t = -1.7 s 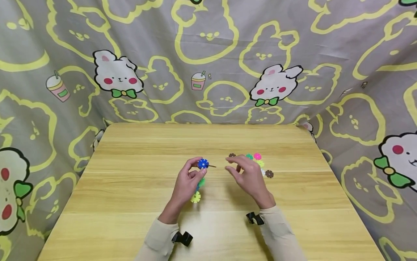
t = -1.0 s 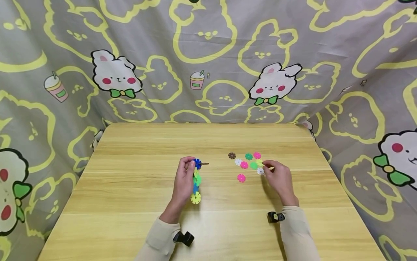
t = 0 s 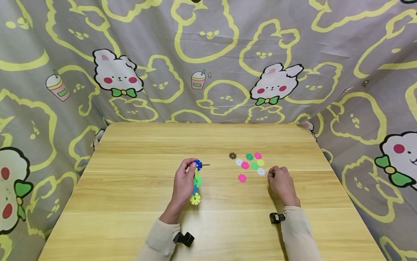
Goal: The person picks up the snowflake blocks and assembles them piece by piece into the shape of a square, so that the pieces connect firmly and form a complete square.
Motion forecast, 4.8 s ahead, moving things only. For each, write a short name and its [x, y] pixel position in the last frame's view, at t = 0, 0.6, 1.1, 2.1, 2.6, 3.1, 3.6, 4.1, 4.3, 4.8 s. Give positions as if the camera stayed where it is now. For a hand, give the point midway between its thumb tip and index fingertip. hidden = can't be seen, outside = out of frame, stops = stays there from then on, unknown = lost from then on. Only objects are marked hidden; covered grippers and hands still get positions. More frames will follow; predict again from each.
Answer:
multicolored snowflake block chain: [197, 181] [199, 181] [199, 180] [200, 181] [201, 182] [201, 181] [198, 169] [196, 172] stops
brown snowflake block: [271, 173] [236, 165] [224, 164] [216, 167] [215, 166] [214, 165] [212, 166] stops
left hand: [196, 163] [198, 164] [198, 163] [200, 164] [200, 165] [198, 165] [207, 163] stops
right hand: [271, 176] [236, 165] [224, 164] [216, 165] [215, 166] [216, 163] [215, 164] [215, 165] [219, 164] [254, 164]

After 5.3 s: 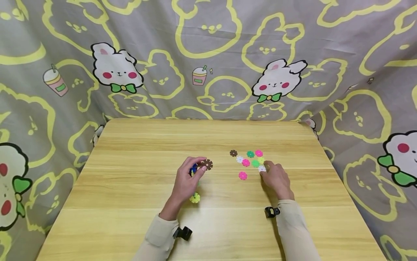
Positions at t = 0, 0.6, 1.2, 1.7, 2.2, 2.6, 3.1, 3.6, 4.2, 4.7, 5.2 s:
white snowflake block: [262, 169] [264, 171] [259, 173] [242, 160] [223, 164] [220, 165] [220, 167] [219, 167] [217, 164] [217, 163] [213, 165]
right hand: [265, 168] [267, 171] [262, 173] [243, 165] [225, 166] [222, 167] [222, 169] [221, 169] [232, 163] [243, 163] [242, 171]

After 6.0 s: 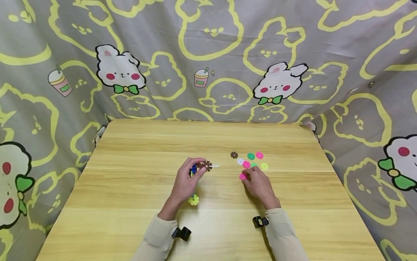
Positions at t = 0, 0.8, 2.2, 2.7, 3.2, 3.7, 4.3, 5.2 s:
multicolored snowflake block chain: [194, 170] [195, 170] [195, 171] [196, 172] [196, 171] [196, 172] [196, 172] [212, 182]
brown snowflake block: [208, 166] [209, 166] [209, 167] [210, 168] [210, 167] [211, 167] [211, 167] [213, 174]
pink snowflake block: [243, 176] [243, 175] [227, 166] [226, 167] [225, 165] [224, 165] [224, 163] [220, 163]
right hand: [243, 177] [241, 176] [226, 165] stops

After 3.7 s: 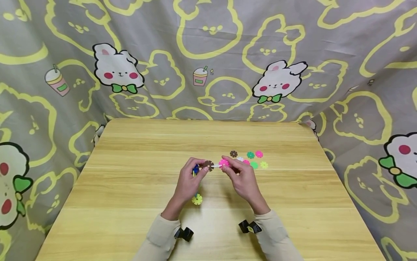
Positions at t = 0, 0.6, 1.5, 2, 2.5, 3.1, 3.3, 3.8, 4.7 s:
multicolored snowflake block chain: [195, 171] [195, 171] [211, 182] [211, 188] [208, 187] [204, 187] stops
brown snowflake block: [210, 166] [210, 166] [212, 173] [211, 175] [203, 172] [199, 172] stops
white snowflake block: [217, 166] [217, 165] [216, 168] [213, 169] [202, 165] [198, 165] stops
pink snowflake block: [223, 165] [223, 162] [219, 162] [215, 162] [204, 156] [200, 157] stops
yellow snowflake block: [264, 165] [264, 165] [264, 165] [264, 165] [264, 165] [264, 165] [264, 166] [264, 169] [237, 161]
left hand: [208, 166] [207, 166] [211, 162] [213, 165] [202, 159] stops
right hand: [223, 163] [224, 161] [222, 163] [222, 163] [251, 157] [262, 164] [262, 167] [263, 171] [239, 164]

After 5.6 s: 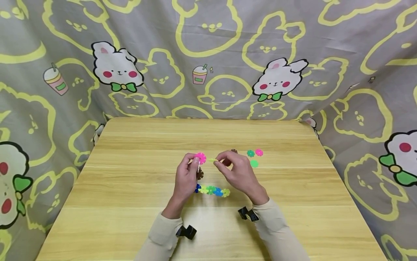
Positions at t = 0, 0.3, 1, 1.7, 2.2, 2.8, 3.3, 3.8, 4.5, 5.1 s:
light green snowflake block: [254, 164] [254, 164] [254, 164] [254, 164] [254, 164] [254, 164] [254, 164] [254, 164] [255, 164] [236, 159]
right hand: [216, 164] [215, 164] [211, 165] [213, 165] [216, 162] [244, 155] [253, 162] [255, 164] [256, 165] [233, 160]

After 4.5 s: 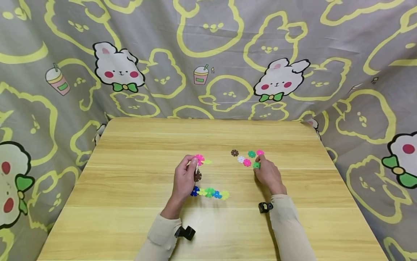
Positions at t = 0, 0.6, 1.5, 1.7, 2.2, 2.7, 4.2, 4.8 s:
light green snowflake block: [256, 165] [237, 160] [218, 160] [218, 161] [218, 162] [219, 162] [217, 159] [215, 159]
right hand: [257, 166] [234, 160] [217, 162] [218, 162] [217, 163] [217, 163] [216, 161] [214, 161]

